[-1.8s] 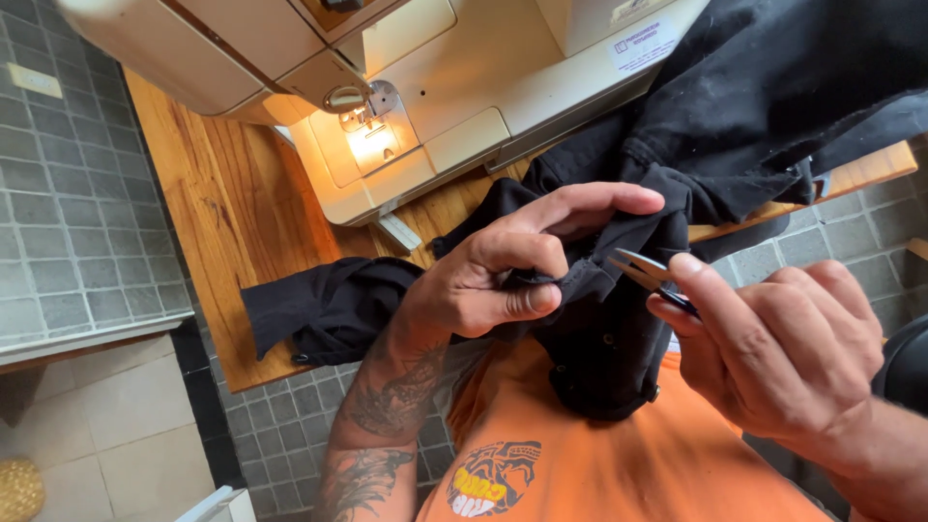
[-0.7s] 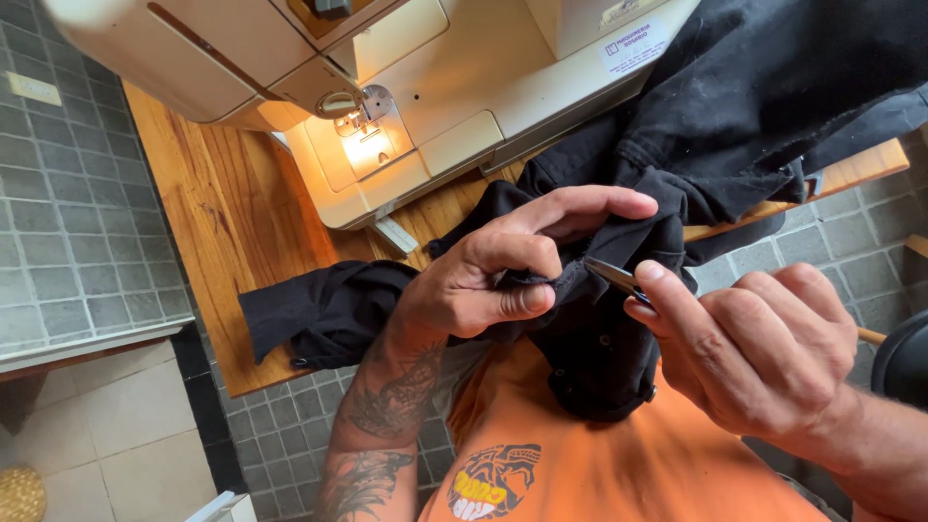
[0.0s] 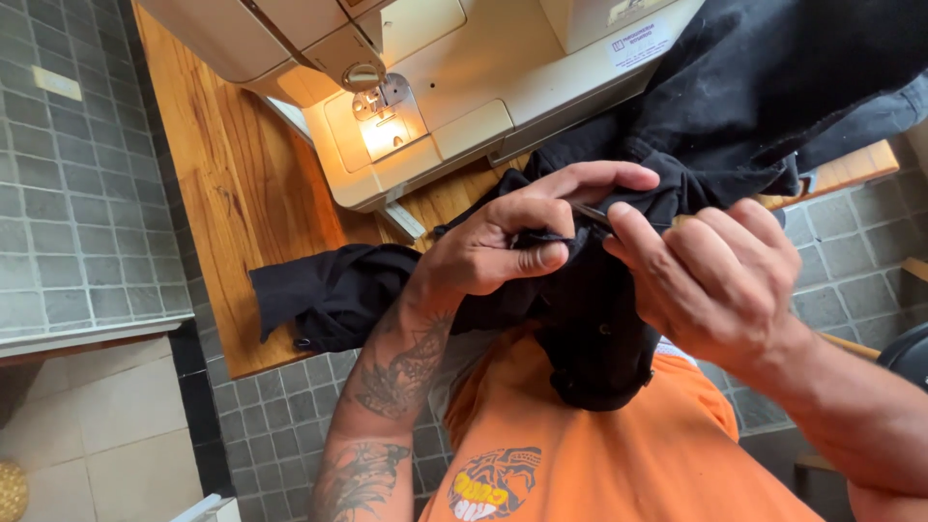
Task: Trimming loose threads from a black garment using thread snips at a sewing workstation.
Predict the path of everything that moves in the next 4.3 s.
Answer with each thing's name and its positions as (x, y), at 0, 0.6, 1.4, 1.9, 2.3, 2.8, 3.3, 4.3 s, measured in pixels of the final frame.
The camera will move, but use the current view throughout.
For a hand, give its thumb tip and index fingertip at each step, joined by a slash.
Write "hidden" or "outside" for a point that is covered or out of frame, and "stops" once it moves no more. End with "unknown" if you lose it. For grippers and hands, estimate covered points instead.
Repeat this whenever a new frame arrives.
black garment: (592, 249) (602, 276) (589, 276) (591, 277) (590, 277) (584, 276) (590, 280) (613, 267)
blue-handled thread snips: (606, 220) (631, 250) (625, 244) (621, 248) (618, 247) (632, 259) (622, 256) (671, 209)
left hand: (559, 252)/(544, 267) (546, 258)/(531, 270) (537, 260)/(531, 273) (539, 260)/(532, 275) (541, 263)/(534, 277) (532, 263)/(531, 276) (539, 267)/(531, 279) (576, 237)/(545, 244)
right hand: (619, 242)/(623, 211) (643, 265)/(643, 233) (635, 262)/(636, 230) (634, 268)/(636, 229) (627, 268)/(629, 232) (642, 272)/(644, 234) (633, 276)/(637, 237) (666, 207)/(663, 197)

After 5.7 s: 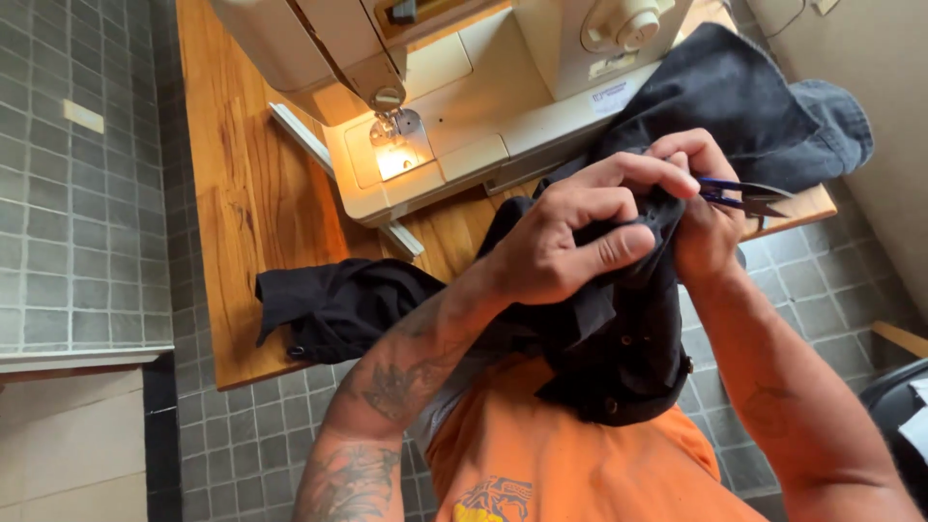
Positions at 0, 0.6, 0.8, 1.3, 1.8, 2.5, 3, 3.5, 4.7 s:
black garment: (641, 276) (630, 241) (630, 239) (628, 248) (633, 241) (632, 242) (634, 241) (634, 242) (642, 241)
blue-handled thread snips: (740, 196) (728, 230) (751, 227) (676, 220) (664, 220) (661, 221) (648, 220) (660, 228) (691, 228)
left hand: (641, 230)/(621, 259) (612, 219)/(604, 246) (609, 230)/(599, 254) (610, 231)/(586, 255) (606, 223)/(590, 255) (607, 234)/(577, 263) (609, 238)/(572, 259) (607, 243)/(565, 264) (623, 260)/(593, 271)
right hand: (686, 171)/(658, 164) (706, 222)/(691, 238) (708, 234)/(700, 203) (676, 228)/(682, 197) (674, 228)/(670, 198) (673, 229)/(667, 201) (692, 226)/(658, 208) (681, 230)/(672, 210) (722, 233)/(686, 211)

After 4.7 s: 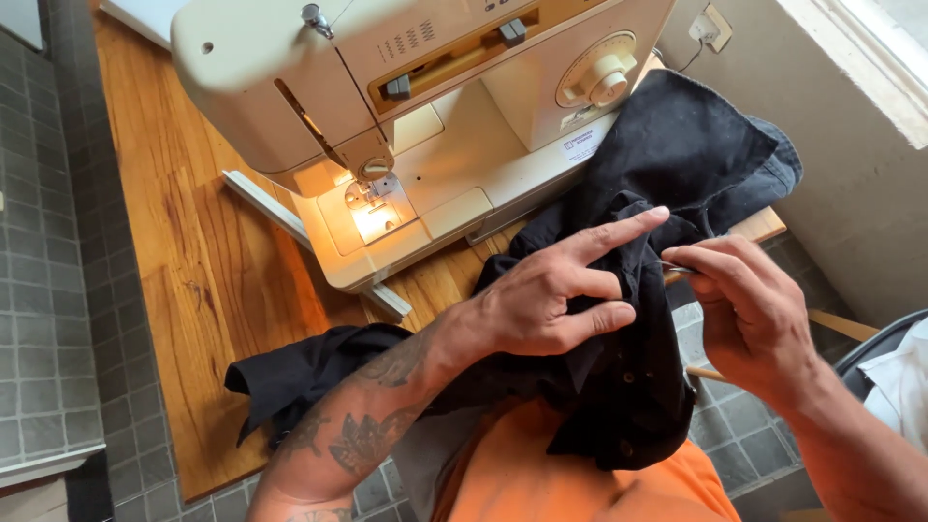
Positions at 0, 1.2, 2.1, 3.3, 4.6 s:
black garment: (644, 290) (640, 309) (627, 298) (631, 301) (623, 309)
blue-handled thread snips: (679, 268) (676, 286) (659, 285) (648, 281) (657, 296)
left hand: (631, 311)/(598, 323) (617, 309)/(639, 267) (616, 319)/(632, 237) (615, 331)/(640, 243) (609, 340)/(644, 238)
right hand: (707, 271)/(672, 253) (662, 300)/(673, 267) (665, 294)/(658, 265) (658, 297)/(647, 272) (668, 304)/(661, 279)

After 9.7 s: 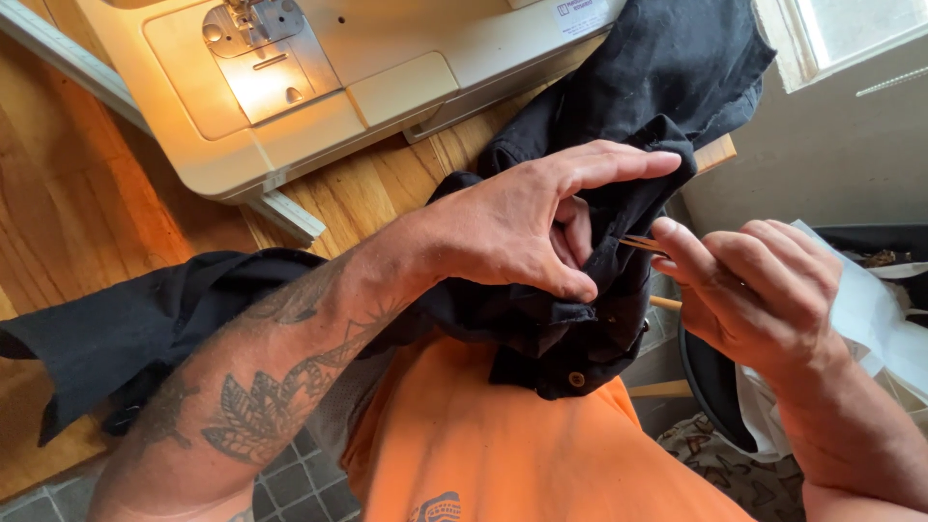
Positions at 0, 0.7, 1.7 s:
black garment: (609, 246) (616, 244) (680, 215)
blue-handled thread snips: (654, 246) (737, 231) (847, 81)
left hand: (586, 293)/(673, 168) (583, 296)/(681, 167) (652, 195)/(671, 154)
right hand: (665, 254)/(662, 228) (699, 227)/(717, 187) (801, 77)/(778, 112)

